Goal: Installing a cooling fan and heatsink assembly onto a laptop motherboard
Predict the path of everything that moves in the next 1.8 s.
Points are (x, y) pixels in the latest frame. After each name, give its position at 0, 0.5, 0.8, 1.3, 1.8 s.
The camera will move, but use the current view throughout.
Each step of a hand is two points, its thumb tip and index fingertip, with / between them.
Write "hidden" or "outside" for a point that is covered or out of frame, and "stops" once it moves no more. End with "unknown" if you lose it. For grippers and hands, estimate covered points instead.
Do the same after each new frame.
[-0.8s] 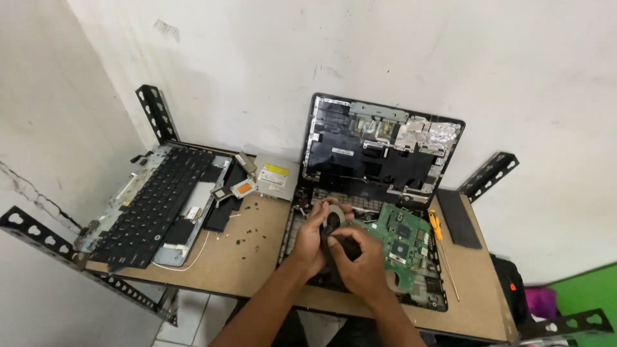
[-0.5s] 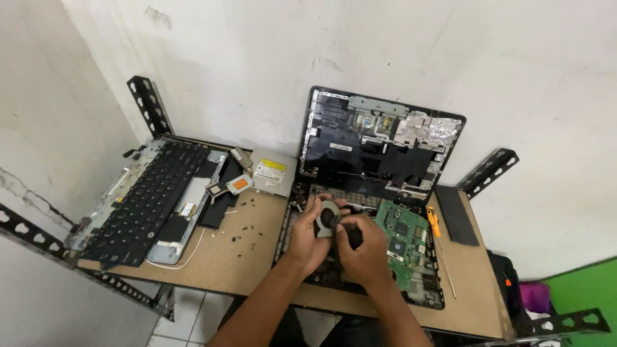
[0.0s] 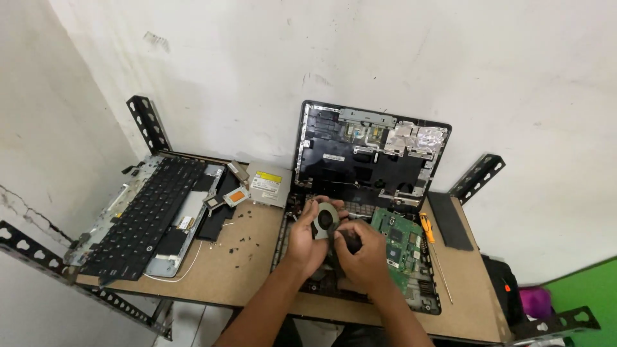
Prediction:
silver and black cooling fan: (325, 220) (326, 208) (334, 196) stops
small black hand tool: (351, 240) (349, 225) (353, 208) (352, 211) (359, 206)
green laptop motherboard: (385, 250) (382, 245) (366, 247) (372, 244) (371, 240)
left hand: (316, 201)/(327, 201) (324, 194)/(332, 193) (332, 180)/(341, 180) (333, 182)/(345, 192) (333, 174)/(350, 178)
right hand: (337, 232)/(337, 236) (338, 216)/(332, 217) (341, 200)/(338, 201) (340, 205)/(338, 206) (348, 196)/(347, 195)

